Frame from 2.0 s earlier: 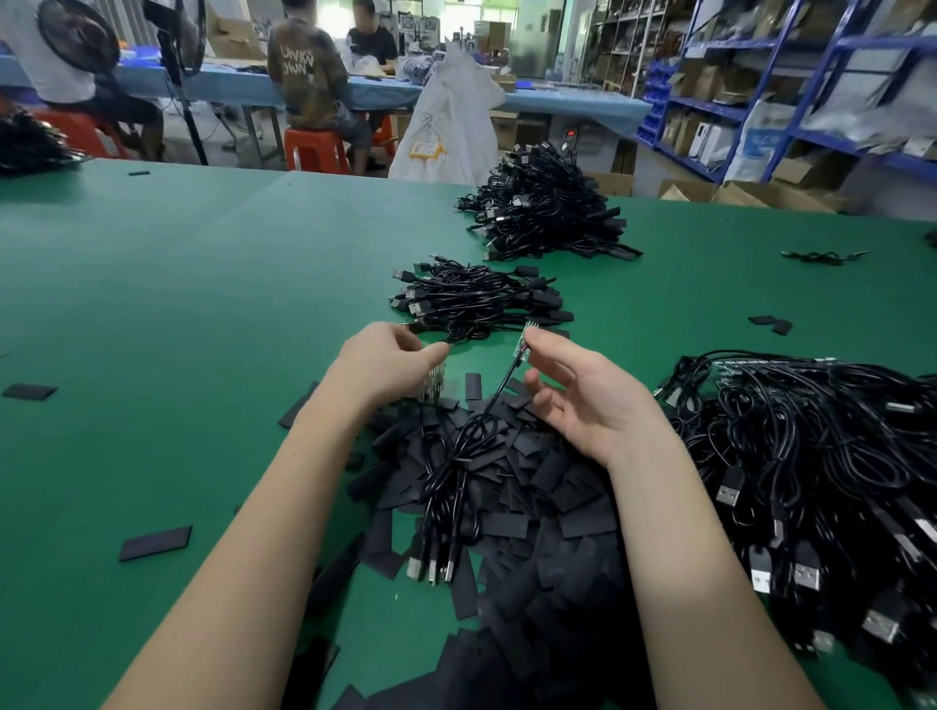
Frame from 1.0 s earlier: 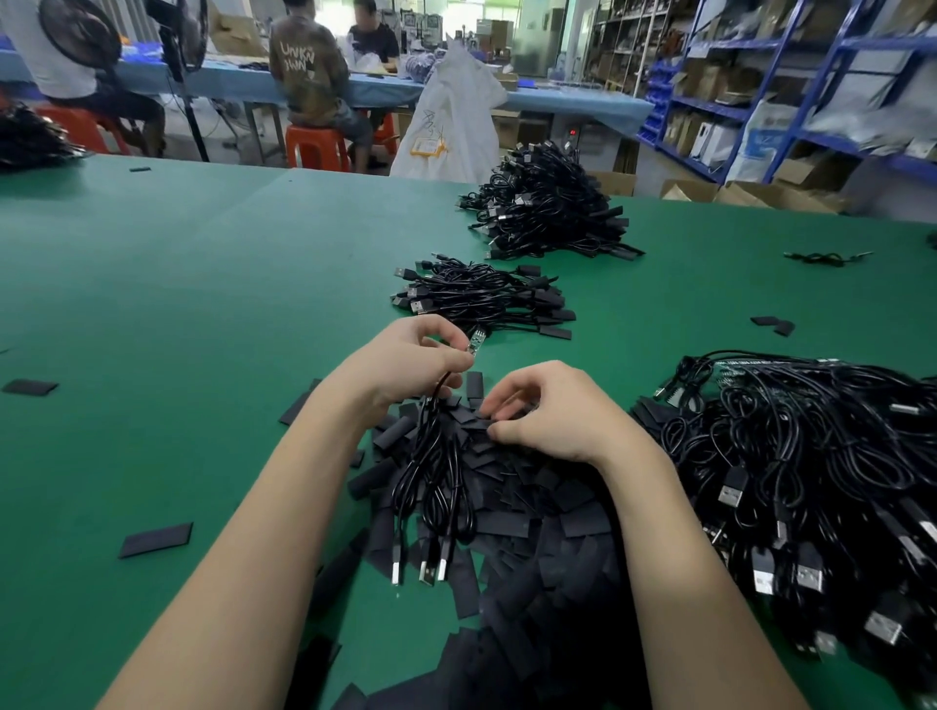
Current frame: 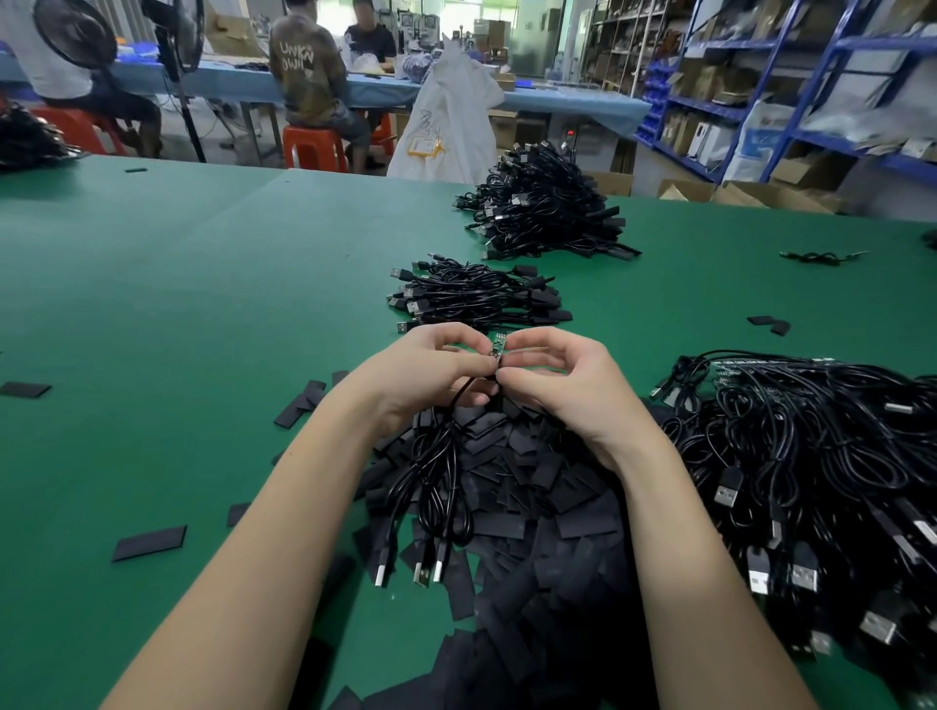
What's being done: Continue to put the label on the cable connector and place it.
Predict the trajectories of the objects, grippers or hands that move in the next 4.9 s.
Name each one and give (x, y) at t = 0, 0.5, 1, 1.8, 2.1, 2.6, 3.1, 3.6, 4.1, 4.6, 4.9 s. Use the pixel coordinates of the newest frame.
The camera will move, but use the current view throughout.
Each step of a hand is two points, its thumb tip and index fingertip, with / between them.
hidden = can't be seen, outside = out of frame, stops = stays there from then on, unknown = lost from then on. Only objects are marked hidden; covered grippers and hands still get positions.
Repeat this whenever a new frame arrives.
black bundled USB cable: (411, 468) (415, 468) (416, 466) (420, 469) (421, 469) (417, 473) (420, 468) (429, 448) stops
flat black label sleeve: (499, 367) (498, 364) (507, 367) (555, 320) (552, 321) (553, 332) (543, 334) (551, 323) (551, 322) (543, 324) (544, 320)
left hand: (495, 367)/(493, 357) (490, 364)/(488, 355) (489, 364)/(486, 354) (521, 375)/(519, 365) (522, 376)/(521, 365) (520, 383)/(515, 356) (520, 368)/(510, 352) (521, 353)/(509, 340) stops
right hand: (498, 378)/(501, 352) (495, 384)/(500, 366) (496, 390)/(505, 366) (555, 326)/(553, 307) (550, 331)/(551, 310) (557, 337)/(549, 316) (545, 341)/(540, 317) (552, 327)/(546, 315) (552, 320)/(538, 317) (541, 330)/(534, 321) (538, 322)/(552, 291)

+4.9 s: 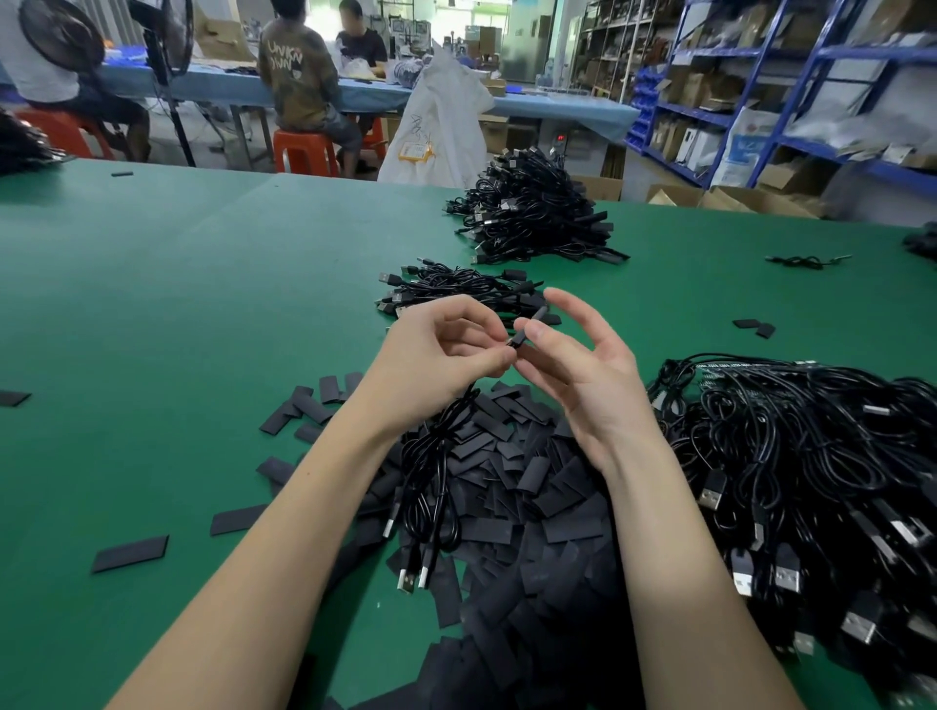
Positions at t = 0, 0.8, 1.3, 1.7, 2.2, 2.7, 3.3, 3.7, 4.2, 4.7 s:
black bundled USB cable: (416, 447) (416, 445) (408, 443) (459, 325) hidden hidden hidden hidden hidden hidden
black bundled USB cable: (439, 512) (439, 512) (439, 512) (439, 512) (439, 512) (439, 512) (446, 493) (460, 458) (463, 469) (481, 460)
black bundled USB cable: (417, 518) (417, 518) (417, 518) (417, 518) (417, 518) (417, 518) (421, 493) (440, 462) (441, 472) (424, 475)
flat black label sleeve: (530, 325) (541, 326) (548, 348) hidden hidden hidden hidden hidden hidden hidden
left hand: (510, 356)/(501, 344) (519, 356)/(505, 363) (508, 347)/(513, 356) (505, 260)/(505, 264) (497, 290)/(488, 264) (457, 331)/(461, 338) (437, 343)/(443, 349) (470, 330)/(472, 336) (490, 341)/(498, 346) (461, 342)/(460, 349)
right hand: (524, 327)/(538, 295) (532, 330)/(543, 307) (584, 309)/(579, 315) (586, 322)/(581, 319) (572, 324)/(565, 321) (535, 341)/(525, 342) (433, 421)/(422, 409) (469, 372)/(482, 363) (487, 341)/(481, 338) (508, 328)/(510, 337)

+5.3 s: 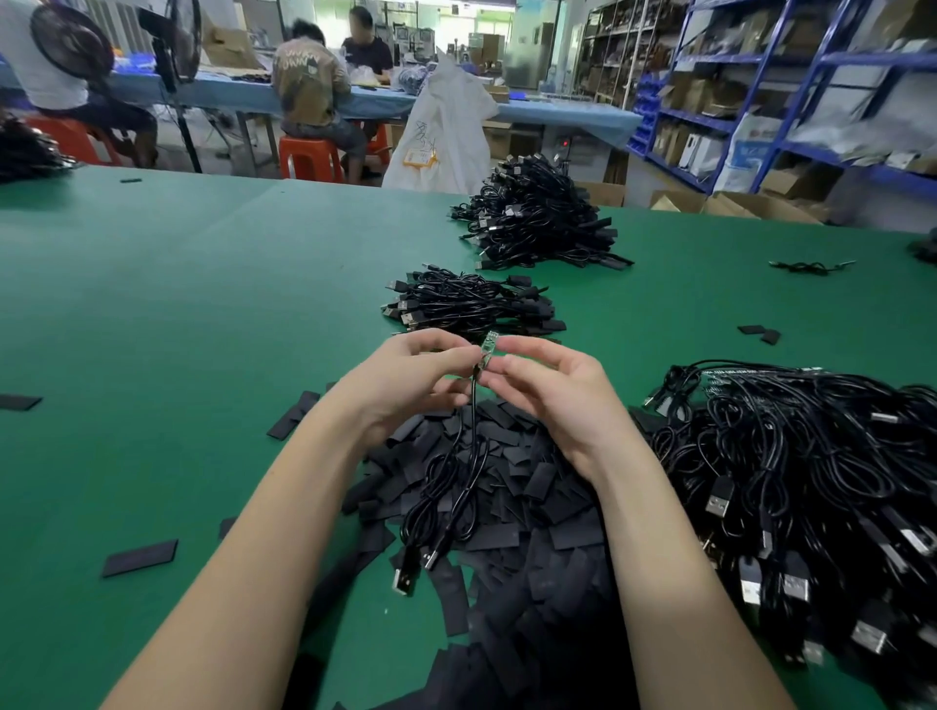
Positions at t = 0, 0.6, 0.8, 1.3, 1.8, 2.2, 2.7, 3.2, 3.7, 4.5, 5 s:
black bundled USB cable: (468, 476) (460, 477) (459, 477) (461, 477) (460, 477) (457, 480) (460, 478) (467, 487) (482, 490) (476, 476) (479, 467)
flat black label sleeve: hidden hidden hidden hidden hidden (487, 412) (495, 409) (552, 338) (563, 330) (546, 343) (544, 342)
left hand: (480, 356)/(477, 357) (472, 365)/(466, 365) (473, 364)/(467, 364) (475, 366)/(469, 366) (475, 365)/(469, 365) (475, 365)/(469, 365) (478, 365)/(471, 367) (506, 377)/(503, 372) (528, 377)/(533, 373) (518, 373)/(509, 355) (522, 374)/(518, 362)
right hand: (499, 363)/(492, 347) (487, 411)/(495, 400) (486, 409)/(492, 395) (489, 416)/(491, 393) (495, 416)/(481, 407) (492, 418)/(500, 414) (480, 430)/(497, 405) (538, 342)/(550, 334) (557, 323)/(559, 315) (544, 331)/(546, 326) (534, 330)/(539, 328)

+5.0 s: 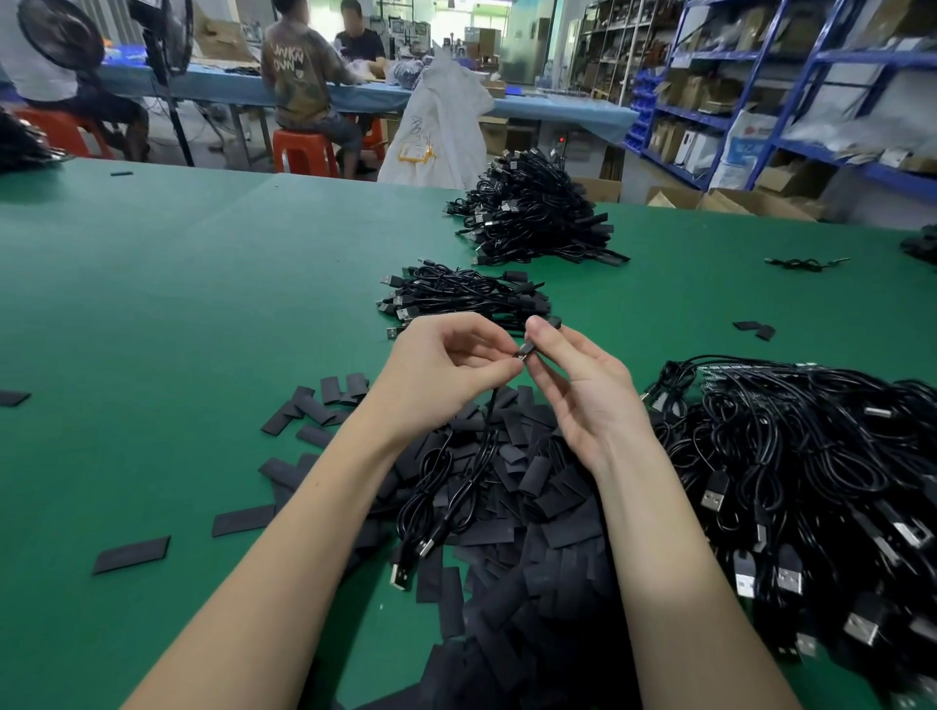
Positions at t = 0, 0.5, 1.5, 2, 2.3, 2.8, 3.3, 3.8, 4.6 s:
black bundled USB cable: (474, 463) (477, 457) (474, 455) (475, 452) (475, 452) (479, 447) (482, 443) (485, 414) (460, 332)
flat black label sleeve: (540, 337) (538, 337) (546, 329) (532, 321) (529, 320) (531, 319) (528, 320) (557, 310) hidden
left hand: (518, 369)/(514, 357) (521, 359)/(514, 357) (523, 355)/(518, 353) (515, 352)/(493, 340) (513, 348)/(493, 345) (514, 348)/(499, 348) (510, 357)/(505, 350) (518, 347)/(524, 358) (497, 290)/(494, 274)
right hand: (530, 325)/(536, 323) (537, 319)/(536, 321) (542, 329)/(535, 323) (527, 321)/(538, 295) (527, 319)/(535, 299) (530, 320)/(541, 299) (526, 314)/(557, 279) (587, 292)/(591, 290) (588, 319)/(579, 317)

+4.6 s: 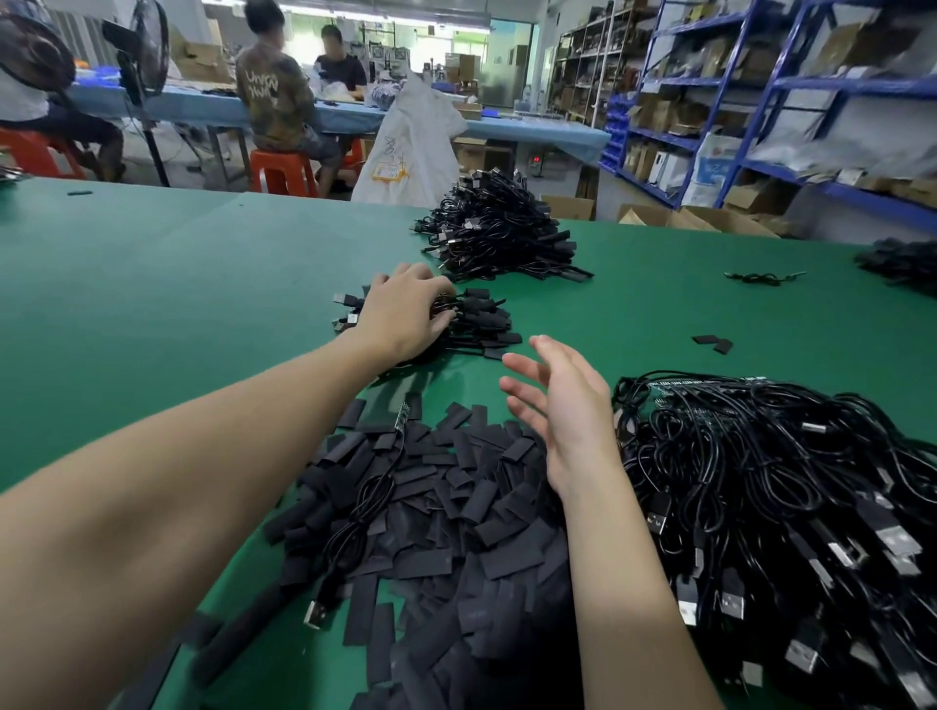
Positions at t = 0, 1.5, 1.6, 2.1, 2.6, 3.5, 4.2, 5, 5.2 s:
black bundled USB cable: (360, 520) (354, 513) (353, 514) (353, 511) (349, 513) (352, 514) (338, 521) (328, 526) (329, 525)
flat black label sleeve: hidden hidden hidden (417, 446) (436, 405) (457, 383) (475, 356) (477, 364) (475, 366)
left hand: (453, 308)/(451, 292) (408, 380)/(407, 384) (407, 379)/(406, 382) (398, 375)/(398, 380) (408, 378)/(407, 384) (431, 388)/(428, 390) (451, 396)/(465, 390) stops
right hand: (536, 337)/(528, 335) (420, 457)/(409, 446) (426, 448)/(419, 445) (405, 451)/(388, 437) (436, 411)/(437, 407) (435, 402)/(454, 380) (459, 353)/(464, 345) (455, 361)/(466, 352) (454, 362)/(464, 355)

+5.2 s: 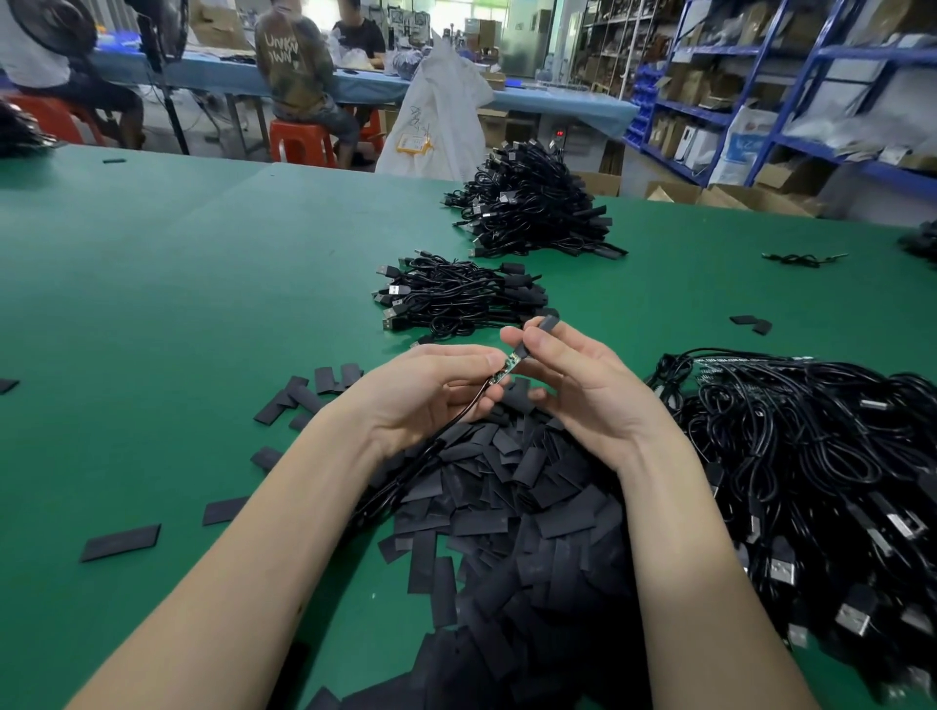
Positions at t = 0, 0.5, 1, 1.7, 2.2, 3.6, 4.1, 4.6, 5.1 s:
black bundled USB cable: (401, 480) (402, 471) (400, 474) (393, 471) (398, 467) (409, 453) (413, 439) stops
flat black label sleeve: (536, 335) (536, 330) (543, 329) (544, 338) (542, 330) (541, 339) (557, 327) (542, 324) (528, 314)
left hand: (504, 366)/(520, 362) (501, 360)/(513, 357) (501, 359)/(514, 358) (502, 361)/(511, 361) (500, 354)/(507, 355) (508, 355)/(506, 349) (513, 354)/(514, 344) (518, 347)/(507, 339) (507, 343)/(501, 330)
right hand: (517, 330)/(523, 325) (522, 332)/(528, 321) (535, 328)/(540, 315) (534, 345)/(537, 324) (535, 340)/(533, 320) (535, 351)/(530, 331) (555, 328)/(550, 322) (538, 325)/(534, 322) (522, 311)/(532, 288)

